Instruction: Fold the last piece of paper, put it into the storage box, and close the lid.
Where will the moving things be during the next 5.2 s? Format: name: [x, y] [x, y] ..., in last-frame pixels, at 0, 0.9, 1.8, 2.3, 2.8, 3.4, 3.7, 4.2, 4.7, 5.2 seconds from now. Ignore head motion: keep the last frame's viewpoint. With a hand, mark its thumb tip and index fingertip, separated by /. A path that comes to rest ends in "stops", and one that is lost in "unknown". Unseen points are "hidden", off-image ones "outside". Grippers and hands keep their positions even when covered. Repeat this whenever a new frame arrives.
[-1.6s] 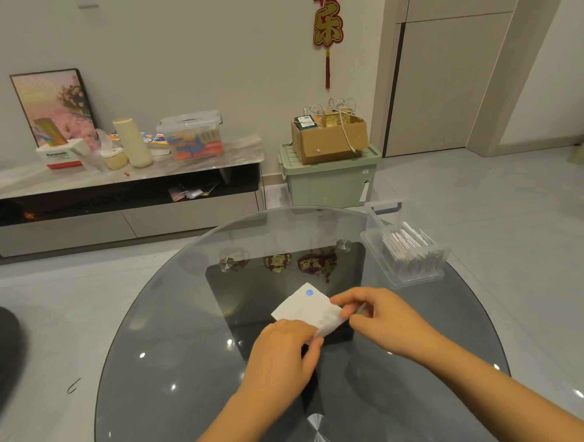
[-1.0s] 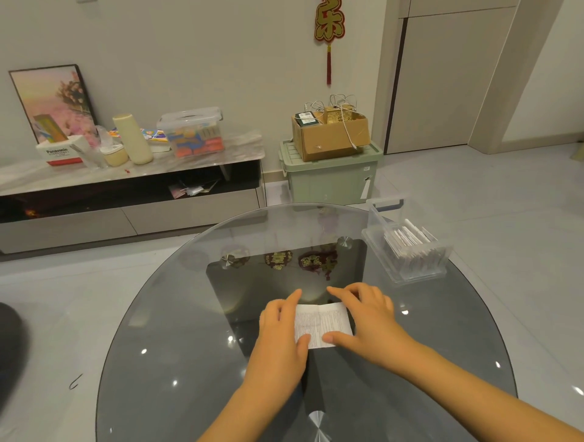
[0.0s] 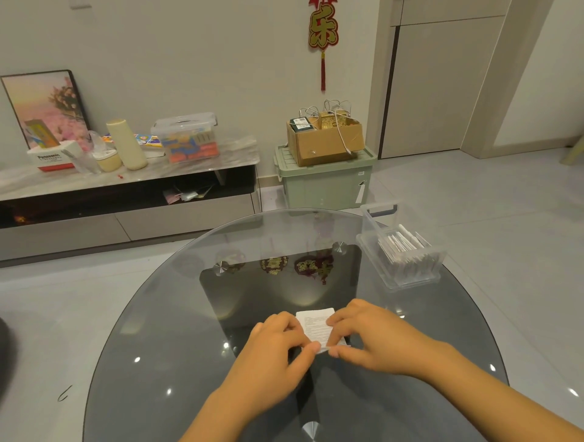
white printed paper: [318, 329] [324, 334] [365, 285] [436, 209] [435, 219] [420, 239] hidden hidden hidden hidden
clear plastic storage box: [402, 246] [402, 246] [402, 246] [402, 246] [402, 246] [403, 242] [372, 241] [297, 243] [259, 283] [265, 289]
clear plastic lid: [398, 265] [398, 265] [398, 265] [398, 265] [398, 265] [398, 265] [398, 265] [398, 265] [352, 267] [387, 285]
left hand: [319, 339]/[319, 348] [320, 354]/[316, 352] [350, 261]/[357, 266] [403, 215]/[409, 215] [425, 230]/[426, 239] [396, 240]/[413, 237] [370, 248]/[376, 249] [306, 250]/[317, 247] [269, 289]/[280, 286] [356, 274]/[357, 259]
right hand: [325, 348]/[322, 339] [318, 343]/[311, 315] [373, 273]/[364, 276] [437, 216]/[437, 217] [446, 225]/[444, 215] [443, 231]/[441, 238] [406, 225]/[398, 224] [371, 270]/[369, 260] [367, 280]/[363, 279] [393, 298]/[388, 293]

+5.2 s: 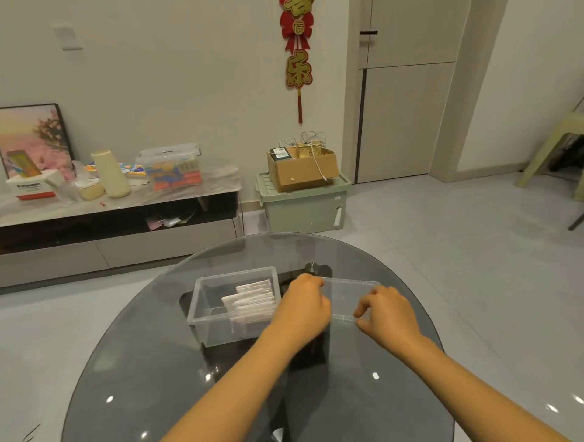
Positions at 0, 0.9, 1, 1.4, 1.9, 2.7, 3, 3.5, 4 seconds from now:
clear plastic lid: [348, 299] [240, 276] [221, 283] [214, 292] stops
left hand: [321, 290]/[323, 277] [224, 285]/[217, 265] [205, 295]/[201, 278] [205, 296]/[206, 291] [203, 296]/[203, 292] [202, 297]/[210, 277] [202, 302]/[212, 285] [197, 302]/[205, 287] [196, 302]/[189, 286]
right hand: [356, 311]/[352, 307] [273, 292]/[270, 273] [260, 296]/[255, 279] [259, 293]/[257, 292] [261, 291]/[268, 268] [264, 288]/[270, 263] [271, 282]/[274, 259] [267, 288]/[273, 271] [267, 285]/[272, 265]

